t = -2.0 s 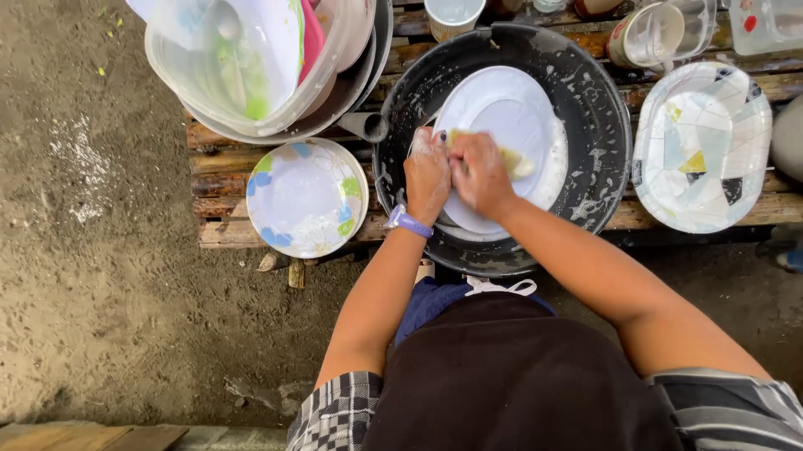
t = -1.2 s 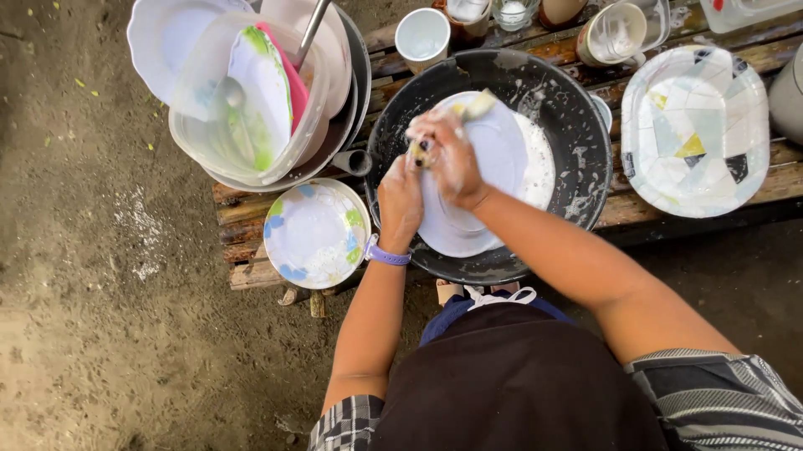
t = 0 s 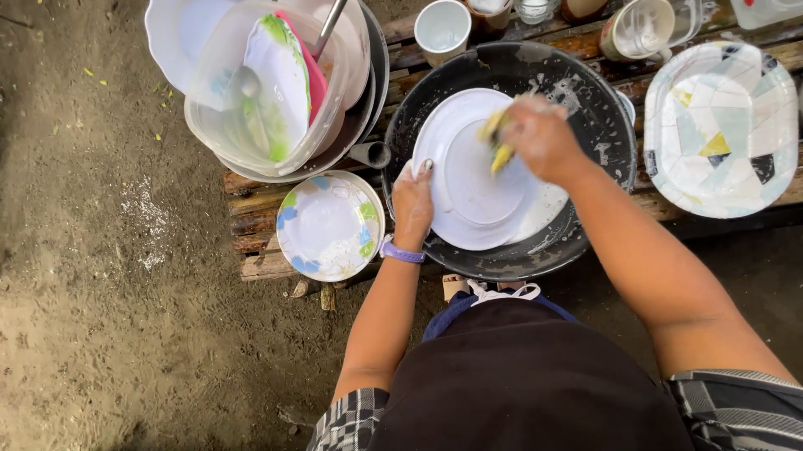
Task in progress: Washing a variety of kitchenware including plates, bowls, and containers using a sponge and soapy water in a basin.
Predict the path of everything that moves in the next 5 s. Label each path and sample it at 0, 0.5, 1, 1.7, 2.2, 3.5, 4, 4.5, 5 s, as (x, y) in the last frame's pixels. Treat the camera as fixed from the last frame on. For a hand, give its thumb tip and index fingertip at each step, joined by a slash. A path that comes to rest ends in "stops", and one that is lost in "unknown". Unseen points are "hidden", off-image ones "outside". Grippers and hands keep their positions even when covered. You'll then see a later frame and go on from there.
yellow and green sponge: (499, 140) (475, 157) (469, 127) hidden hidden (508, 136) (544, 159) (357, 86) (286, 124)
white plate with small green leaves on the rim: (477, 169) (476, 170) (486, 171) (496, 124) (540, 107) (292, 301) (330, 231) (328, 241) (330, 244)
left hand: (433, 160)/(422, 160) (433, 161)/(427, 169) (432, 173)/(439, 180) (477, 196)/(474, 196) (431, 196)/(408, 148) (257, 376)/(254, 368) (298, 276)/(274, 288) (278, 301)/(258, 295) (262, 355)/(251, 347)
right hand: (506, 129)/(505, 128) (471, 151)/(477, 137) (443, 131)/(433, 103) (524, 127)/(507, 125) (638, 95)/(619, 122) (505, 142)/(510, 104) (526, 143)/(521, 121) (328, 66)/(367, 23) (298, 131)/(274, 112)

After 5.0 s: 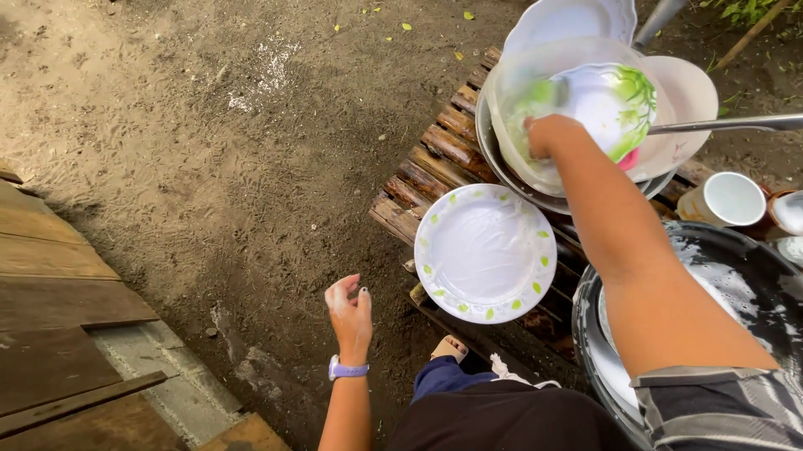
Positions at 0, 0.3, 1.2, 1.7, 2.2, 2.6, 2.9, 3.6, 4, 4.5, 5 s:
yellow and green sponge: (527, 140) (589, 129) (739, 343) outside outside outside outside outside outside outside outside
metal spoon: (552, 103) (574, 134) (706, 314) (797, 387) outside outside outside outside hidden hidden hidden
left hand: (362, 293)/(357, 278) (389, 249)/(389, 235) (681, 323)/(682, 308) (752, 379)/(758, 382) (788, 381)/(778, 394) (777, 390)/(768, 402) outside (716, 403)/(703, 373) (775, 414)/(753, 384) outside outside
right hand: (533, 154)/(526, 123) (576, 144)/(579, 126) (723, 349)/(749, 340) outside outside outside outside outside outside outside outside

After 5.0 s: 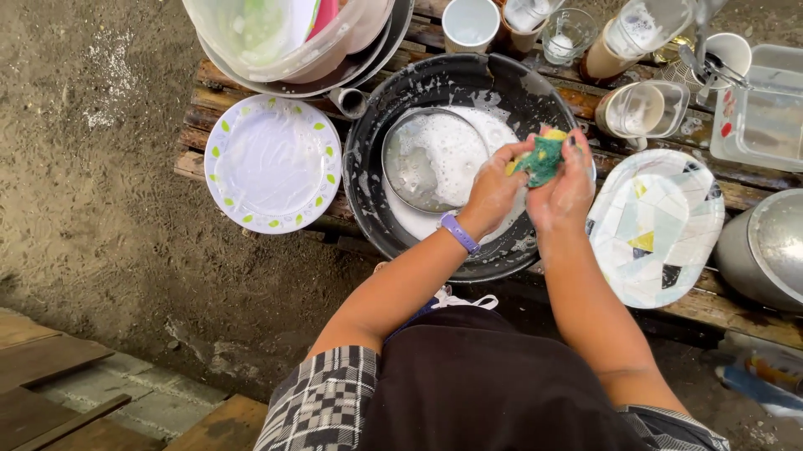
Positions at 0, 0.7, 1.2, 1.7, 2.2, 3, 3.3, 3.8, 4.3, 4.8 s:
yellow and green sponge: (541, 159) (596, 150) (617, 153) (639, 157) (499, 159) (663, 137) (625, 164) (792, 199) (767, 149) (426, 169)
scalloped plate with green plant pattern: (279, 25) (279, 25) (279, 25) outside outside (403, 172) (444, 172) (468, 171) (467, 176) (424, 143)
round metal pot lid: (435, 159) (435, 159) (435, 159) (435, 159) (435, 159) (555, 117) (514, 146) (693, 122) (764, 103) (643, 88)
left hand: (525, 178)/(537, 147) (467, 165)/(461, 154) (278, 18)/(282, 15) (298, 13)/(302, 7) outside (394, 209)/(377, 221) (436, 208)/(440, 219) (410, 161)/(413, 163) (424, 155)/(406, 155) (395, 163)/(390, 153)
right hand: (569, 145)/(573, 133) (590, 169)/(609, 142) (569, 148)/(580, 149) (635, 168)/(657, 145) (472, 160)/(507, 150) (648, 175)/(644, 145) (597, 175)/(627, 182) (753, 190)/(785, 203) outside/(784, 132) (424, 190)/(434, 159)

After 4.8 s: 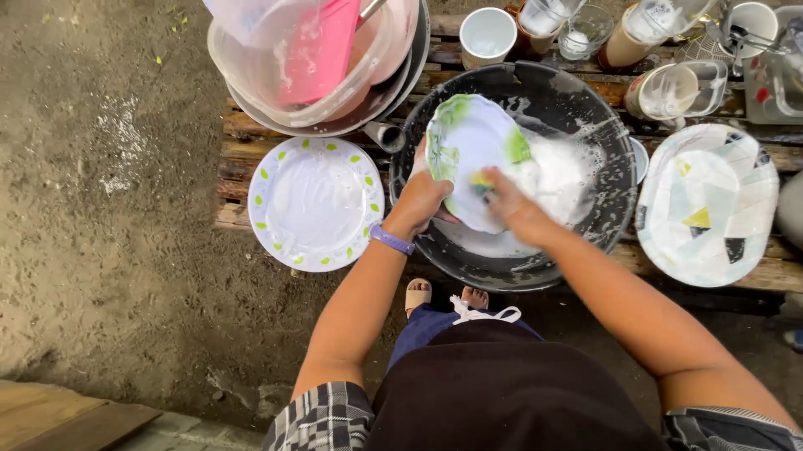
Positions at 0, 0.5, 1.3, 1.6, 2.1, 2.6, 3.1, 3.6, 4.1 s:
yellow and green sponge: (482, 185) (438, 194) (476, 204) (491, 133) (511, 119) (486, 129) (470, 144) (443, 164) hidden
scalloped plate with green plant pattern: (477, 160) (468, 149) (469, 154) (474, 155) (472, 174) (489, 189) (488, 186) (486, 179) (460, 183)
left hand: (454, 185)/(441, 176) (436, 196)/(431, 177) (438, 198)/(438, 194) (450, 206)/(448, 209) (449, 198)/(450, 177) (446, 213)/(446, 205) (448, 212)/(457, 153) (446, 201)/(447, 177) (430, 189)/(422, 141)
right hand: (484, 207)/(486, 174) (438, 220)/(430, 175) (494, 208)/(485, 196) (486, 149)/(491, 146) (518, 121)/(523, 107) (493, 120)/(505, 99) (463, 138)/(469, 133) (446, 168)/(447, 169) (513, 160)/(519, 164)

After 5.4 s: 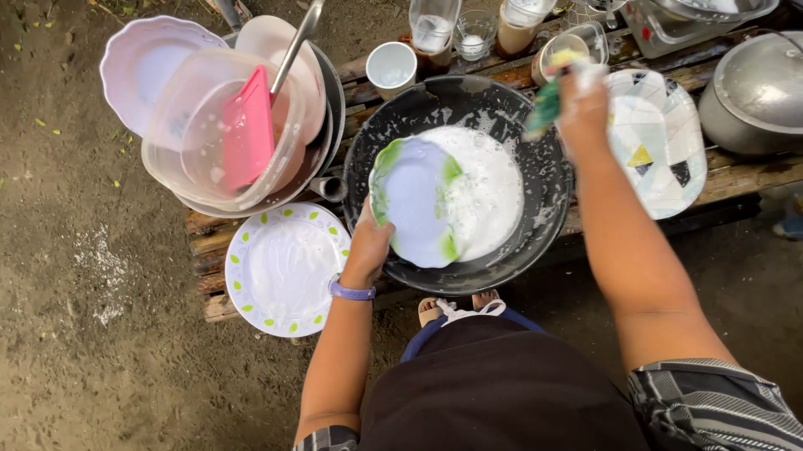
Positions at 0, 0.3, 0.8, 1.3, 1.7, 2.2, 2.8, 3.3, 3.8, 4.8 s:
yellow and green sponge: (548, 100) (554, 115) (553, 120) (464, 193) (381, 194) (409, 129) (425, 127) (443, 136) (392, 209) (443, 134)
scalloped plate with green plant pattern: (417, 202) (430, 196) (411, 191) (423, 187) (398, 186) (415, 168) (414, 171) (403, 172) (426, 183) (395, 185)
left hand: (388, 226)/(378, 189) (399, 220)/(386, 187) (379, 202)/(369, 181) (405, 225)/(376, 168) (368, 230)/(346, 176) (380, 228)/(361, 187) (385, 230)/(368, 185) (389, 230)/(359, 180) (404, 238)/(380, 187) (383, 244)/(353, 193)
right hand: (566, 70)/(554, 75) (572, 116)/(577, 110) (562, 132)/(559, 117) (461, 195)/(458, 173) (383, 202)/(382, 196) (417, 136)/(416, 126) (435, 136)/(435, 128) (452, 148)/(453, 135) (402, 200)/(399, 202) (449, 145)/(455, 139)

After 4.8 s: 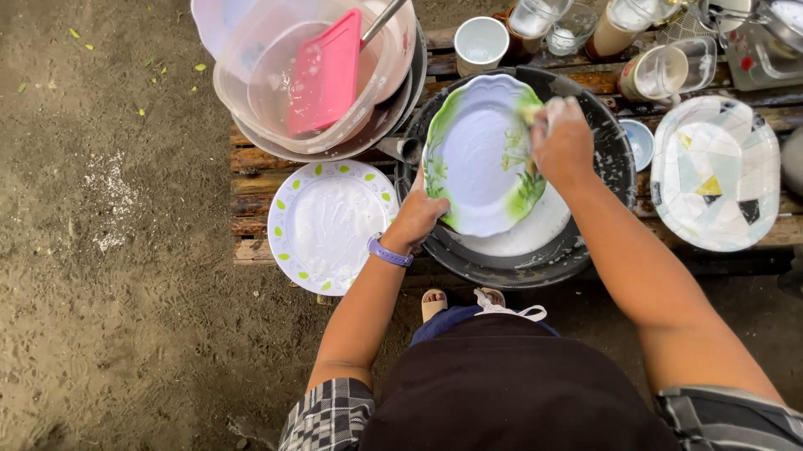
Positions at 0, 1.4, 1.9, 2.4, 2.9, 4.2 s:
yellow and green sponge: (533, 115) (449, 173) (479, 129) (521, 107) (524, 198) (578, 175)
scalloped plate with green plant pattern: (486, 154) (507, 163) (499, 201) (512, 183) (490, 187) (513, 183)
left hand: (462, 210)/(434, 155) (465, 216)/(446, 173) (479, 214)/(469, 166) (479, 208)/(461, 168) (462, 212)/(433, 165) (495, 210)/(463, 195)
right hand: (537, 127)/(545, 122) (456, 154)/(453, 155) (483, 133)/(481, 133) (519, 117)/(532, 111) (524, 201)/(535, 196) (586, 182)/(581, 161)

